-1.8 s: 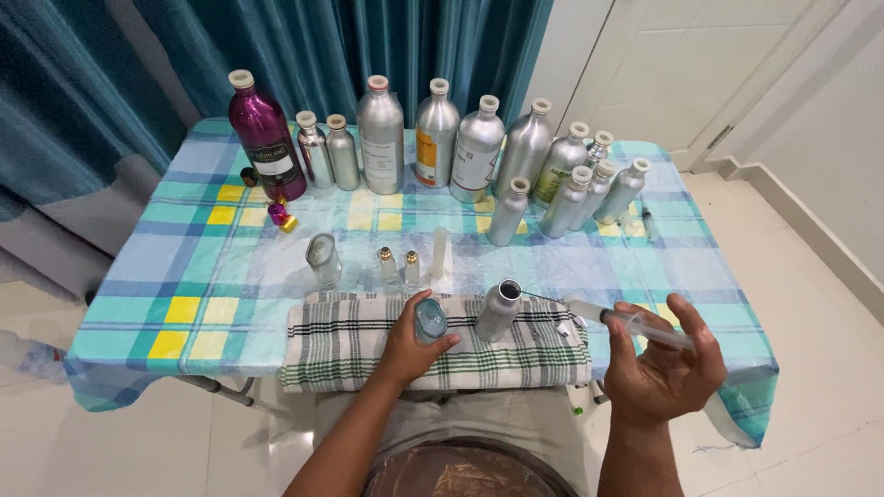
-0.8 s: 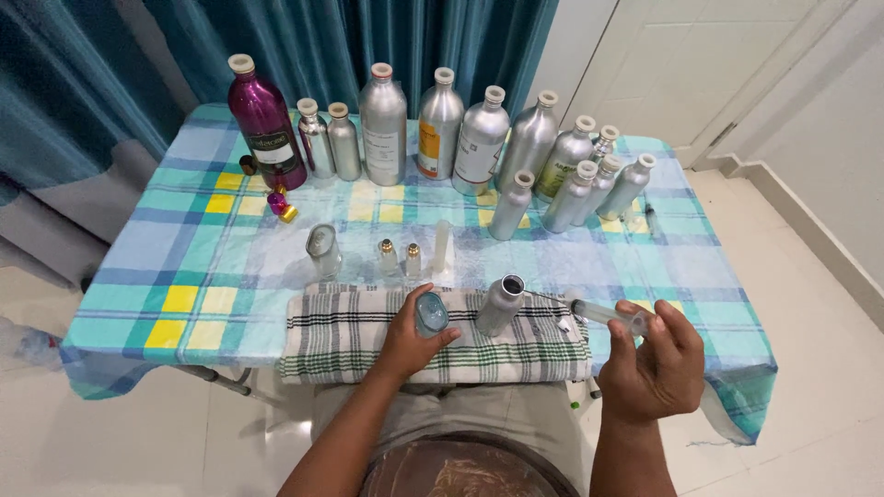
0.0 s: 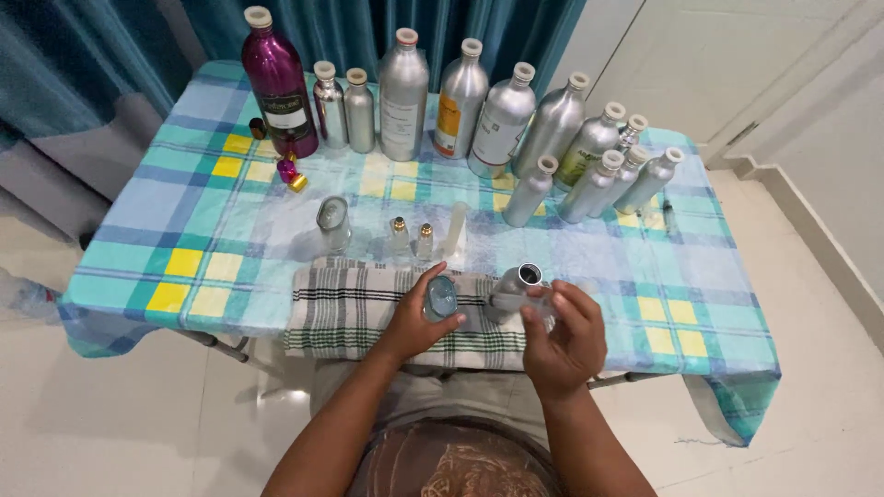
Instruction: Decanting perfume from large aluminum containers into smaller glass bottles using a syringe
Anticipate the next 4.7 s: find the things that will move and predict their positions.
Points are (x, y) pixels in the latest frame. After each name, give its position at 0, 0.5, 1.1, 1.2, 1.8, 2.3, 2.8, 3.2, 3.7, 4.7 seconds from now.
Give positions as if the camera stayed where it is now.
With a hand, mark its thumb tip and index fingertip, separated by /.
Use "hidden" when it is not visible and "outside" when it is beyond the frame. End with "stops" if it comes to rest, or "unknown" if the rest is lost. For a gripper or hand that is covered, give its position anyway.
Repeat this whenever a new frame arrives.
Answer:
clear plastic syringe with needle: (522, 302) (450, 285) (457, 285) (461, 284) (468, 283) (473, 286) (476, 288) (465, 290) (617, 330) (652, 329)
left hand: (460, 322)/(443, 265) (462, 308)/(444, 261) (463, 288)/(470, 275) (463, 291)/(471, 278) (465, 291)/(467, 285) (465, 298)/(465, 279) (467, 295)/(461, 285) (463, 297)/(464, 279) (469, 318)/(442, 266) (467, 318)/(447, 273)
right hand: (527, 308)/(557, 299) (453, 298)/(454, 273) (447, 284)/(446, 275) (448, 285)/(446, 273) (458, 283)/(458, 271) (468, 285)/(467, 274) (475, 285)/(490, 258) (455, 301)/(486, 288) (581, 327)/(631, 328) (648, 337)/(750, 378)

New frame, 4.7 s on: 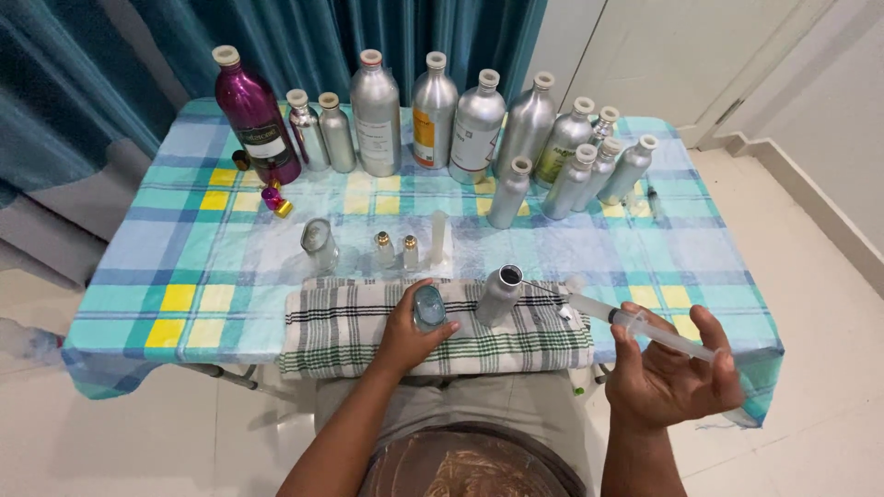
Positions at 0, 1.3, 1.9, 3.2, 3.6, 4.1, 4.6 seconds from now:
clear plastic syringe with needle: (624, 319) (613, 317) (527, 318) (432, 291) (435, 290) (440, 291) (446, 291)
left hand: (456, 325)/(433, 282) (455, 325)/(432, 282) (448, 328)/(436, 280) (437, 299)/(445, 299) (437, 298)/(446, 296) (442, 300)/(449, 293) (446, 299)/(448, 292)
right hand: (625, 328)/(719, 360) (628, 328)/(653, 343) (545, 332)/(574, 331) (431, 295)/(424, 283) (434, 291)/(430, 284) (440, 289)/(438, 282) (447, 287)/(446, 280)

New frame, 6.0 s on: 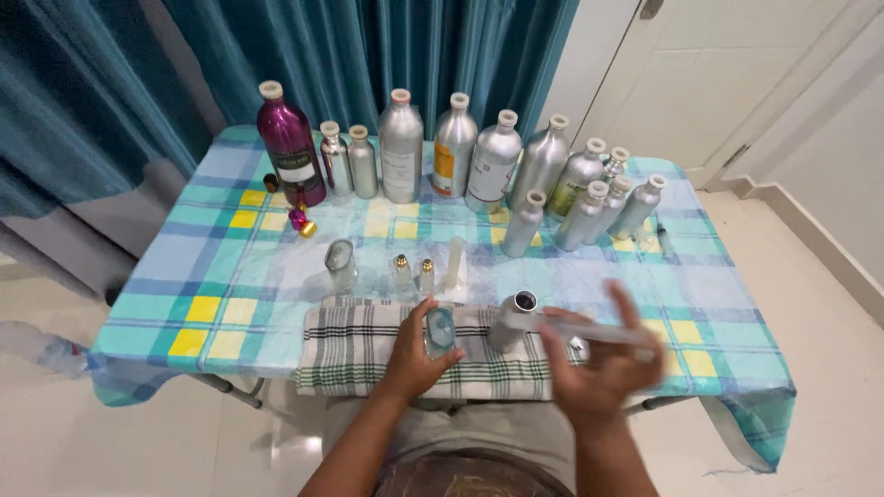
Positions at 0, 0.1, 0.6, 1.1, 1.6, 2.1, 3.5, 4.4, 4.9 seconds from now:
clear plastic syringe with needle: (569, 329) (623, 337) (635, 334) (626, 334) (625, 337) (619, 338) (487, 321) (476, 348) (481, 345)
left hand: (462, 352)/(431, 299) (463, 356)/(429, 300) (466, 356)/(436, 300) (464, 355)/(436, 301) (464, 354)/(436, 302) (464, 354)/(436, 302) (457, 336)/(441, 290) (478, 355)/(476, 345) (477, 357)/(473, 349)
right hand: (543, 325)/(602, 310) (601, 333)/(723, 363) (621, 331)/(724, 357) (622, 337)/(705, 366) (620, 341)/(678, 362) (624, 346)/(662, 360) (491, 326)/(512, 316) (475, 348)/(475, 333) (477, 345)/(486, 331)

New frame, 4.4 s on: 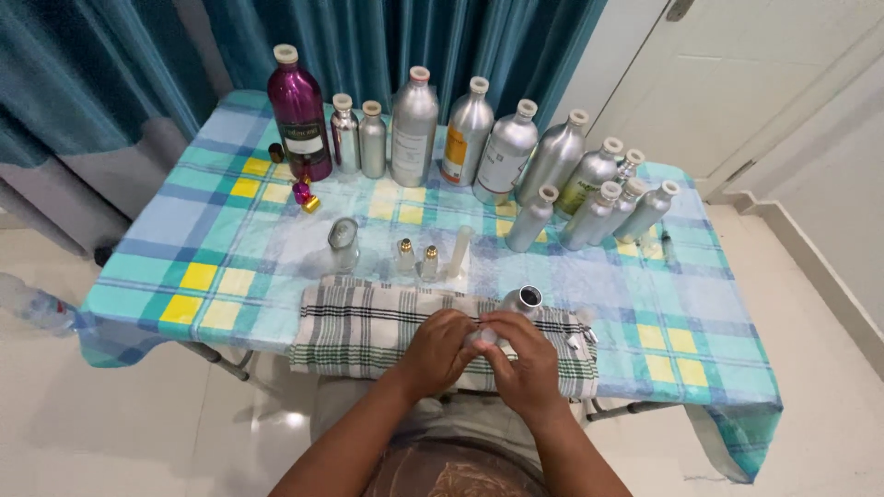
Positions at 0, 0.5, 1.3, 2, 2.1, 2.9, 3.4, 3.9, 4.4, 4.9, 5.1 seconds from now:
clear plastic syringe with needle: (481, 338) (486, 335) (499, 333) (497, 339) (496, 343) (636, 338) (627, 337) (633, 341) (621, 340) (558, 365) (538, 361)
left hand: (482, 345)/(479, 335) (481, 348)/(475, 339) (480, 347)/(476, 339) (491, 356)/(485, 333) (493, 360)/(484, 330) (495, 353)/(475, 323) stops
right hand: (480, 338)/(481, 322) (484, 335)/(494, 322) (506, 329)/(517, 316) (483, 353)/(535, 333) (487, 352)/(539, 324) (626, 339)/(730, 376) (627, 342)/(704, 377) (638, 346)/(684, 367) (638, 353)/(663, 365) (576, 380)/(605, 384) (554, 375)/(579, 376)

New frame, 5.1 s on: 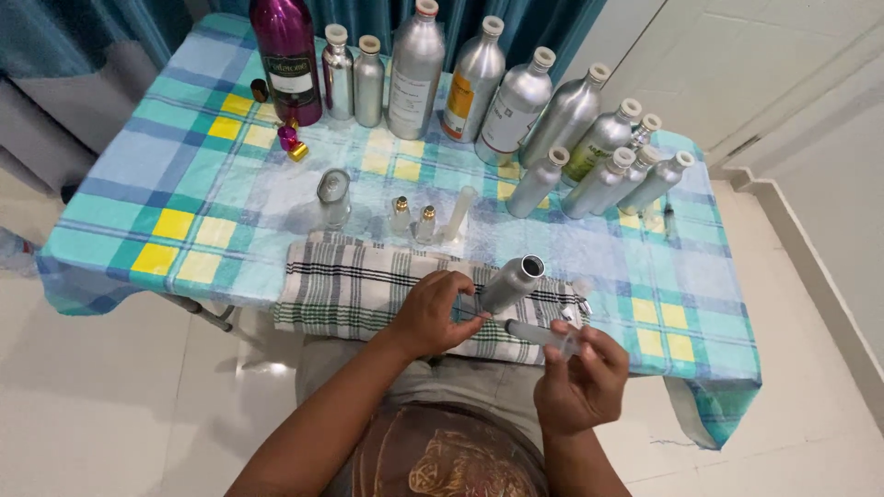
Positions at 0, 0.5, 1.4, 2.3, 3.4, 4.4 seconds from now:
clear plastic syringe with needle: (540, 335) (481, 314) (487, 307) (503, 306) (518, 319) (650, 317)
right hand: (555, 350)/(583, 354) (493, 323)/(499, 307) (495, 309)/(501, 291) (523, 306)/(533, 290) (506, 326)/(552, 290) (633, 320)/(745, 364)

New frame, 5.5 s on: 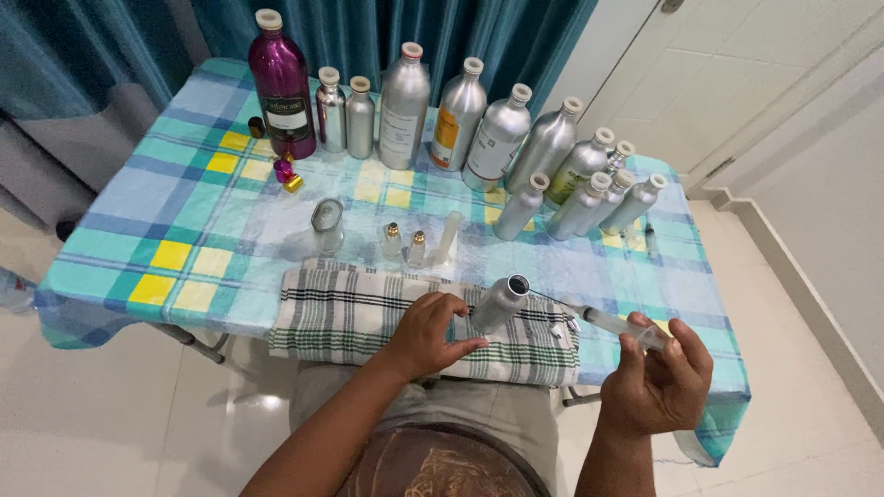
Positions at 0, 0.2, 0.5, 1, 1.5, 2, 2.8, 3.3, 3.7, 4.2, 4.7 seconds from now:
clear plastic syringe with needle: (620, 327) (617, 326) (621, 340) (515, 347) (492, 339) (469, 333) (480, 336) (490, 333) (496, 332) (492, 335) (505, 346)
left hand: (483, 346)/(465, 313) (483, 346)/(464, 311) (482, 345)/(465, 311) (482, 345)/(463, 314) (482, 346)/(465, 317) (477, 348)/(470, 326) (470, 348)/(463, 333) (472, 348)/(468, 331) (472, 347)/(467, 330) (473, 350)/(465, 330) (481, 349)/(463, 320)
right hand: (632, 335)/(663, 347) (632, 334)/(655, 349) (640, 355)/(675, 364) (527, 357)/(554, 354) (495, 348)/(516, 338) (471, 339)/(474, 316) (483, 337)/(486, 323) (498, 336)/(501, 322) (510, 334)/(513, 323) (472, 354)/(544, 314) (494, 351)/(546, 349)

